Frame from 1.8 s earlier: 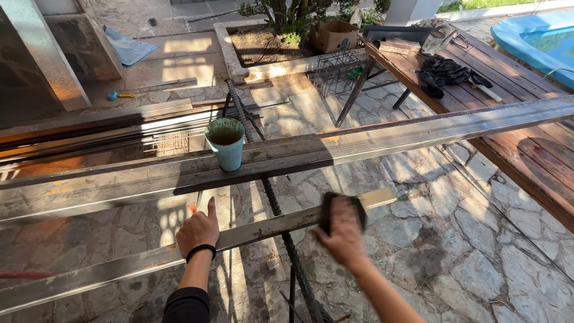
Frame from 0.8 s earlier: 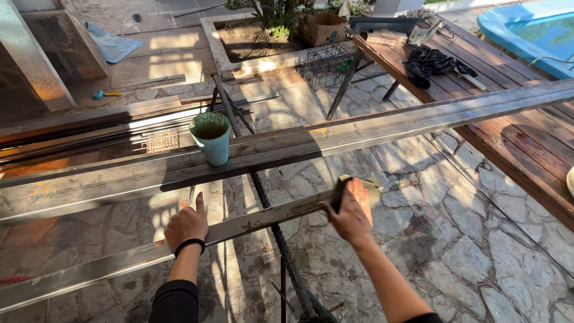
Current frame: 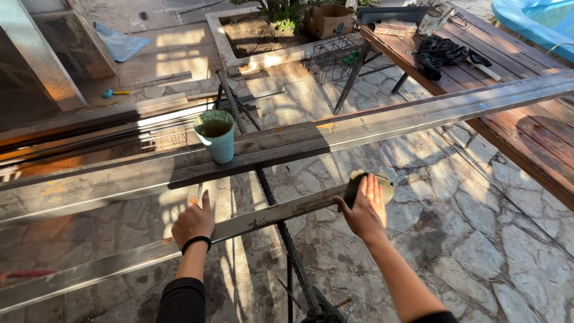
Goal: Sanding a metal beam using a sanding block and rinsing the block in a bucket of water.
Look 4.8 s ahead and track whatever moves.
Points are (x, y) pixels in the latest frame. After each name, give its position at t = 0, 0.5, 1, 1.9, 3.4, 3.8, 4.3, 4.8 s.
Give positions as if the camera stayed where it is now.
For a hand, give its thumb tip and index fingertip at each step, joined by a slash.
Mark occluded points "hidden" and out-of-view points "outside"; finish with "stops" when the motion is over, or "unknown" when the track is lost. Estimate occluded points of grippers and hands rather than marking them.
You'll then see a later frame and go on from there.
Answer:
dark sandpaper sheet: (370, 189) (347, 190) (340, 205) (326, 210) (324, 203) (334, 197) (318, 202) (310, 209)
left hand: (206, 194)/(204, 224) (207, 192)/(203, 215) (207, 194)/(202, 217) (203, 194)/(201, 223) (207, 192)/(205, 221) (207, 193)/(205, 223) (208, 193)/(204, 217) (209, 193)/(204, 211)
right hand: (335, 197)/(366, 176) (309, 207)/(340, 178) (301, 224)/(330, 191) (294, 233)/(317, 195) (288, 234)/(314, 195) (296, 226)/(321, 192) (282, 228)/(304, 190) (277, 240)/(295, 196)

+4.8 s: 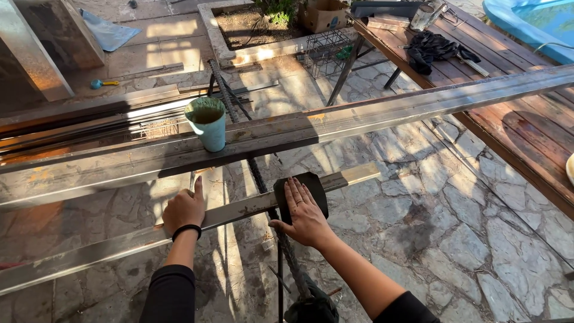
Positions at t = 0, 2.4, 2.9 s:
left hand: (201, 182)/(196, 201) (495, 322)/(505, 248) (290, 274)/(289, 258)

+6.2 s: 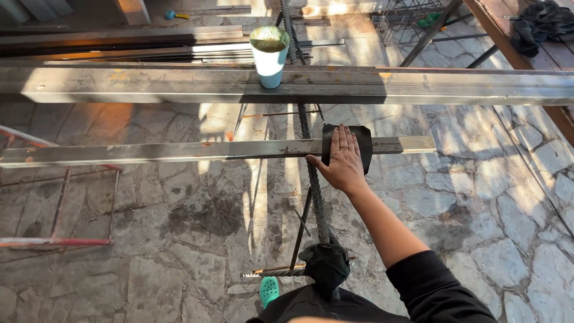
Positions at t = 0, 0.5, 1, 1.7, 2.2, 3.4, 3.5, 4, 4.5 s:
dark sandpaper sheet: (346, 148) (389, 145) (371, 150) (352, 153) (357, 140) (361, 139) (341, 148) (355, 154) (393, 141)
right hand: (307, 160)/(336, 130) (346, 148)/(381, 128) (328, 156)/(365, 130) (314, 174)/(343, 139) (314, 152)/(348, 125) (320, 143)/(352, 122) (299, 159)/(329, 132) (314, 175)/(345, 141) (354, 151)/(386, 131)

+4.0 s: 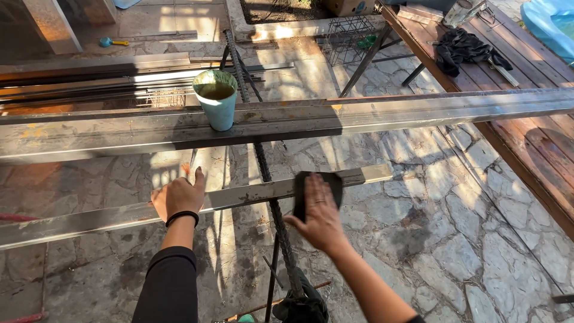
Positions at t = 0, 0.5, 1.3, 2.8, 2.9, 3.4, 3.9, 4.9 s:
dark sandpaper sheet: (318, 195) (352, 176) (365, 176) (334, 184) (358, 178) (364, 178) (326, 185) (320, 195)
right hand: (280, 222)/(307, 181) (317, 190)/(345, 165) (334, 185)/(357, 164) (296, 202)/(323, 169) (322, 192)/(349, 166) (324, 190)/(354, 165) (287, 201)/(316, 167) (290, 228)/(310, 183)

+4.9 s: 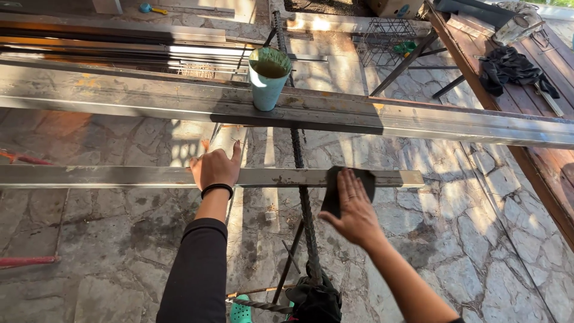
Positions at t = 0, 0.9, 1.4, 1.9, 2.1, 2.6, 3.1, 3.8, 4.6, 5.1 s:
dark sandpaper sheet: (349, 189) (328, 189) (339, 178) (346, 194) (337, 187) (387, 182) (394, 183) (366, 187) (366, 191) (387, 179)
right hand: (314, 216)/(339, 176) (289, 224)/(313, 174) (299, 215)/(326, 169) (311, 229)/(336, 181) (298, 219)/(325, 174) (353, 196)/(389, 168) (361, 192)/(396, 174) (332, 209)/(364, 177) (337, 213)/(365, 181) (358, 180)/(375, 171)

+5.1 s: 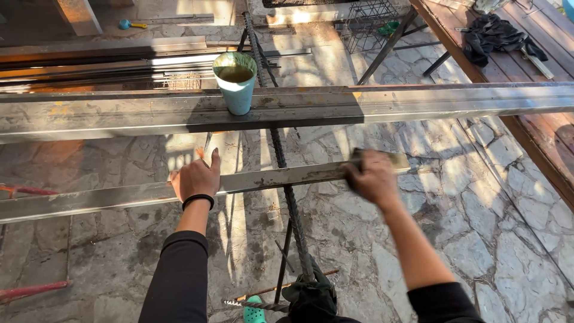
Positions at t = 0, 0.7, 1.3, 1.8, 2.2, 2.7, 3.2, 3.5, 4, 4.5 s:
dark sandpaper sheet: (370, 166) (338, 171) (377, 166) (325, 181) (326, 181) (348, 171) (374, 168) (347, 169) (376, 163) (330, 159)
right hand: (340, 171)/(358, 159) (318, 179)/(339, 156) (343, 173)/(374, 154) (293, 210)/(320, 166) (295, 214)/(322, 171) (317, 198)/(341, 160) (340, 188)/(372, 161) (318, 195)/(341, 160) (342, 172)/(369, 153) (298, 172)/(322, 141)

